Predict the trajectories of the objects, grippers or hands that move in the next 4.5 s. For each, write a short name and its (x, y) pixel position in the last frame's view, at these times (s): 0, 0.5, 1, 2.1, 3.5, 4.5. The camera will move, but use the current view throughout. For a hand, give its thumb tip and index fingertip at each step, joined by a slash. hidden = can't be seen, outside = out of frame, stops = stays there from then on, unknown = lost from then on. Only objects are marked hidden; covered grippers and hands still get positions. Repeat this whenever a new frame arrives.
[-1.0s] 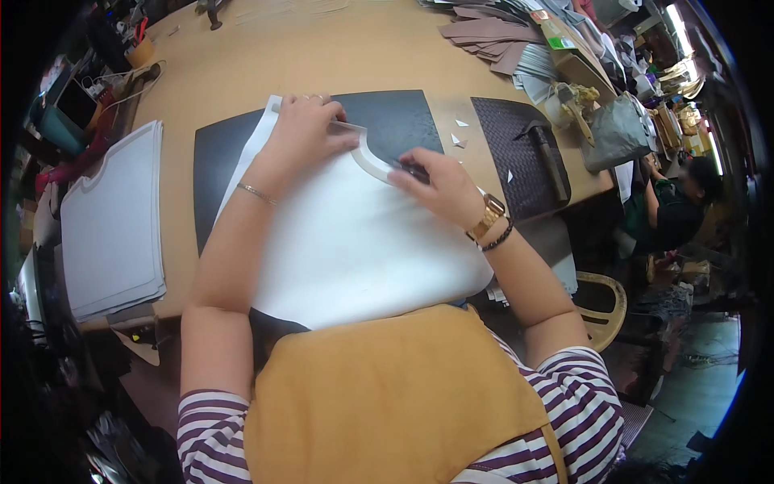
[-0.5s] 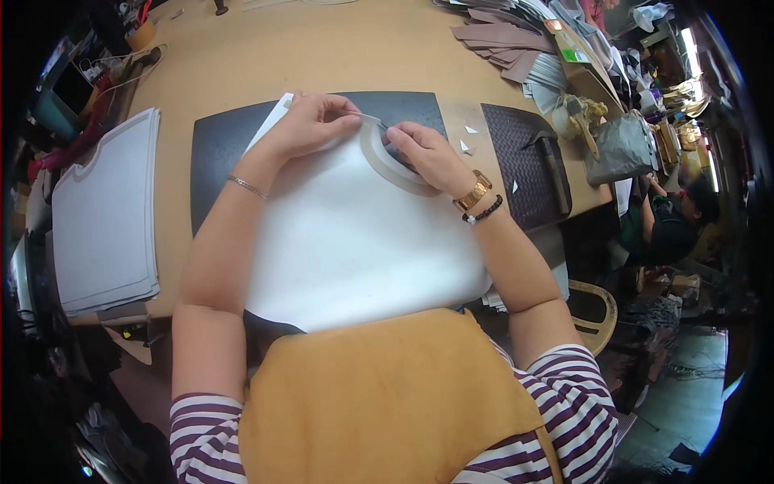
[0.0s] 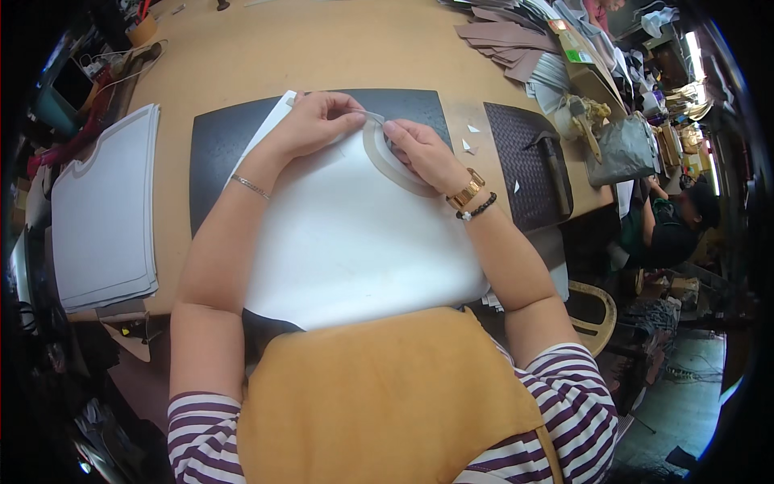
white leather panel with curved notch: (353, 235) (353, 234) (354, 235) (285, 193) hidden (280, 195)
small black thread snips: (389, 136) (389, 133) (414, 117) (442, 155) (411, 196) hidden
left hand: (360, 120)/(357, 121) (359, 119)/(357, 120) (355, 120)/(348, 103) (345, 288)/(333, 225) unknown
right hand: (388, 125)/(376, 142) (388, 124)/(375, 142) (411, 125)/(408, 133) (441, 135)/(423, 158) (391, 188)/(409, 210) (388, 171)/(402, 187)

